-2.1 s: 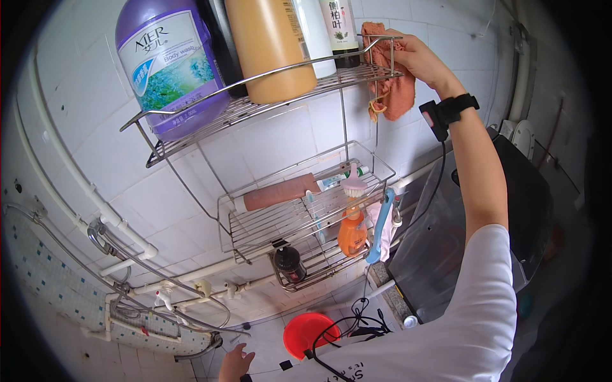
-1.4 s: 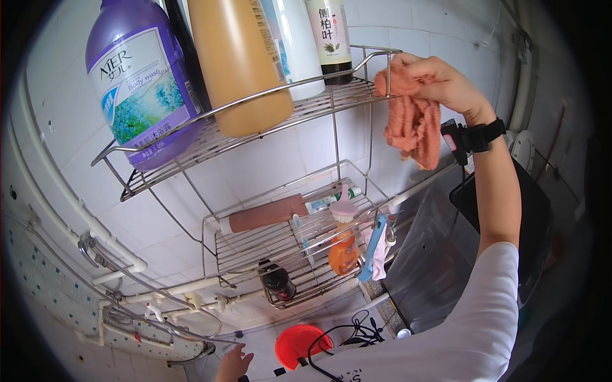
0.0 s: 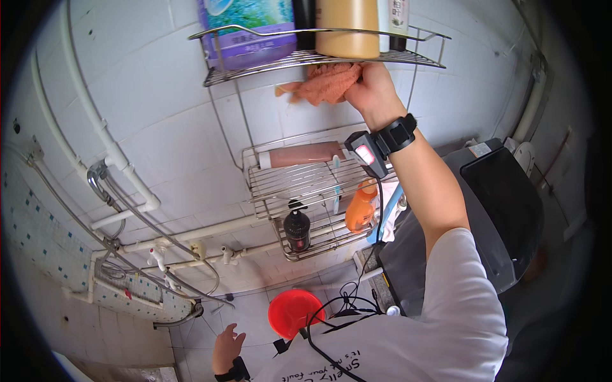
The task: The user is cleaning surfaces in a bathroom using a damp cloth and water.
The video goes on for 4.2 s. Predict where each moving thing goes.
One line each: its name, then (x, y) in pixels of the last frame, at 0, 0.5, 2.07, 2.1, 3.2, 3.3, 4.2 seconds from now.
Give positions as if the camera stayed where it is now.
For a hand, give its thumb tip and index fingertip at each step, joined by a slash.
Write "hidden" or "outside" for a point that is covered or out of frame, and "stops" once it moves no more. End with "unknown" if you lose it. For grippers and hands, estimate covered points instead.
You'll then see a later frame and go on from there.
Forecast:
orange cleaning cloth: (325, 83) (279, 95) (229, 129) (228, 133) (333, 204) (330, 220) (239, 258)
left hand: (245, 333)/(235, 323) (234, 341)/(226, 332) (236, 335)/(228, 326) (237, 336)/(228, 326) (221, 265)/(224, 238) (246, 242)/(245, 205) (236, 260)/(224, 249)
right hand: (349, 50)/(335, 43) (299, 45)/(279, 46) (234, 90)/(220, 84) (230, 96)/(217, 87) (363, 194)/(321, 162) (357, 209)/(310, 180) (267, 270)/(256, 232)

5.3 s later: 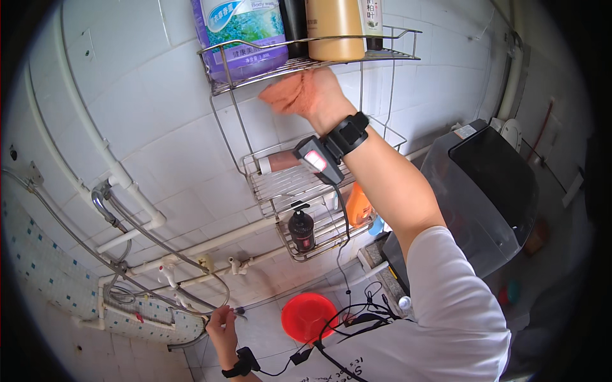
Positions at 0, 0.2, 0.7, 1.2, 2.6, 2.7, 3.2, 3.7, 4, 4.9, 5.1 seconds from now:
orange cleaning cloth: (292, 94) (250, 118) (389, 75) (305, 93) (269, 148) (277, 157) (273, 120) (338, 84) (285, 83) (383, 115) (419, 87)
left hand: (230, 311)/(228, 306) (239, 310)/(237, 307) (236, 311)/(235, 308) (242, 310)/(240, 308) (247, 325)/(245, 322) (247, 328)/(244, 324) (246, 319)/(244, 316) (247, 322)/(244, 317) (253, 312)/(251, 308) (261, 309)/(259, 304) (259, 305)/(257, 300)
right hand: (297, 53)/(285, 61) (249, 70)/(231, 81) (393, 53)/(375, 48) (328, 51)/(318, 54) (242, 128)/(246, 131) (253, 141)/(256, 143) (282, 112)/(276, 109) (333, 53)/(335, 56) (300, 86)/(297, 76) (376, 95)/(385, 94) (404, 64)/(405, 70)

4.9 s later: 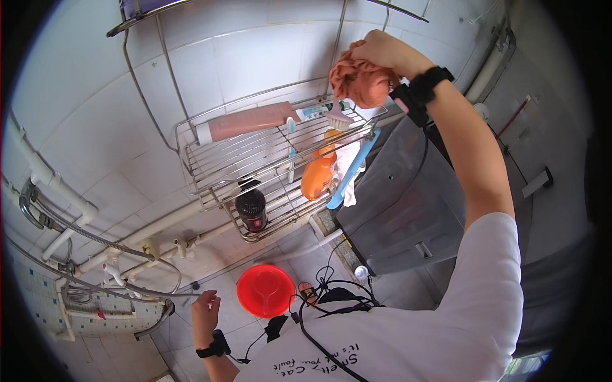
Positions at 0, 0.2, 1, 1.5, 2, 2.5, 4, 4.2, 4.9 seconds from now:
orange cleaning cloth: (361, 78) (410, 55) (357, 15) outside outside outside (378, 4) (397, 3) (377, 42)
left hand: (217, 297)/(214, 291) (214, 294)/(211, 287) (213, 299)/(208, 293) (222, 293)/(215, 284) (222, 284)/(215, 278) (224, 276)/(218, 269) (225, 283)/(220, 275) (226, 280)/(221, 273) (216, 292)/(216, 283)
right hand: (356, 54)/(366, 55) (400, 26)/(396, 33) (362, 23)/(362, 13) outside outside outside (377, 15)/(381, 8) (392, 10)/(397, 5) (373, 46)/(382, 41)

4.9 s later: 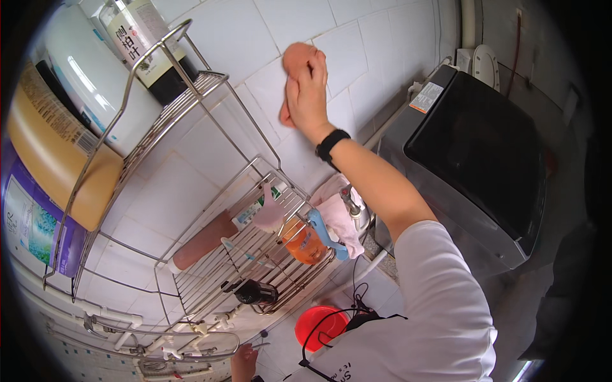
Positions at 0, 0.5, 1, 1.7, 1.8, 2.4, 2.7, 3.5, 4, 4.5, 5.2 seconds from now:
orange cleaning cloth: (296, 69) (350, 120) (318, 151) (251, 322) (218, 340) (41, 218) (45, 227) hidden (15, 212) (127, 273) (123, 331)
left hand: (251, 354)/(251, 346) (256, 365)/(253, 360) (250, 347)/(248, 341) outside outside outside outside outside outside outside/(181, 379) outside
right hand: (295, 78)/(303, 64) (370, 117)/(351, 119) (329, 131)/(327, 127) (255, 328)/(227, 292) (212, 342)/(190, 312) (21, 210)/(21, 192) (52, 237)/(43, 225) unknown

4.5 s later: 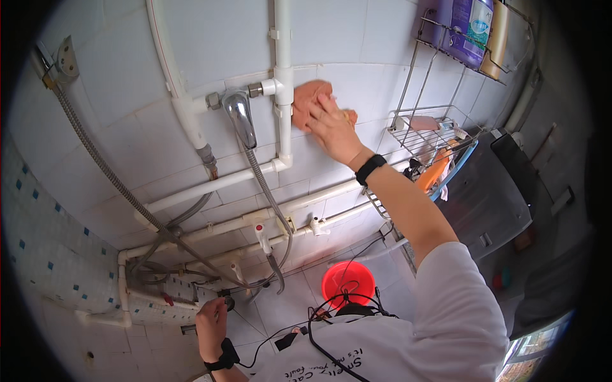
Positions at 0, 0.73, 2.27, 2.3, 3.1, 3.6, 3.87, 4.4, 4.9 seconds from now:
orange cleaning cloth: (314, 103) (266, 161) (551, 246) (551, 243) (525, 189) (517, 204) (518, 207) (516, 208) (515, 211)
left hand: (223, 305)/(221, 299) (238, 311)/(237, 304) (549, 248)/(553, 239) (548, 245)/(552, 237) (527, 192)/(524, 188) (518, 205)/(513, 203) (520, 208)/(516, 206) (519, 209)/(515, 207) (517, 212)/(513, 210)
right hand: (315, 128)/(304, 116) (283, 190)/(275, 179) (552, 247)/(551, 245) (552, 244)/(550, 242) (502, 153)/(499, 152) (472, 144)/(471, 144) (474, 144)/(476, 146) (478, 174)/(478, 179) (484, 183)/(482, 182)

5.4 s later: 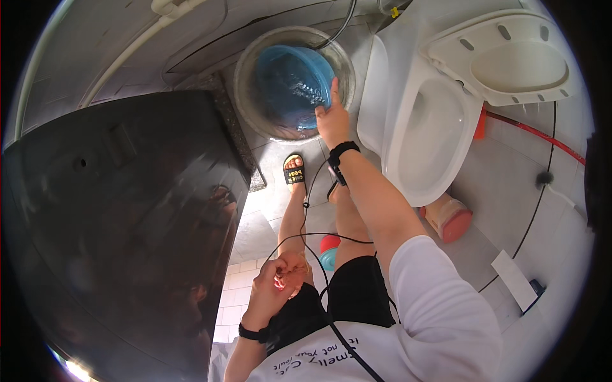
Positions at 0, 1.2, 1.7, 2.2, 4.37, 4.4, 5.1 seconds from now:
orange cleaning cloth: (291, 274) (457, 148) (446, 151) (454, 152) (508, 188) (509, 189) (517, 179)
translucent blue plastic basin: (295, 86) (524, 209) (528, 207) (535, 199) (427, 136) stops
left hand: (293, 280)/(284, 264) (463, 141)/(461, 139) (453, 144)/(458, 143) (459, 154)/(464, 151) (515, 174)/(513, 176) (517, 174)/(512, 176) (529, 160)/(515, 158)
right hand: (321, 104)/(336, 76) (510, 239)/(514, 223) (513, 237)/(520, 218) (517, 230)/(536, 212) (524, 183)/(519, 159) (525, 181)/(520, 159) (534, 156)/(527, 164)

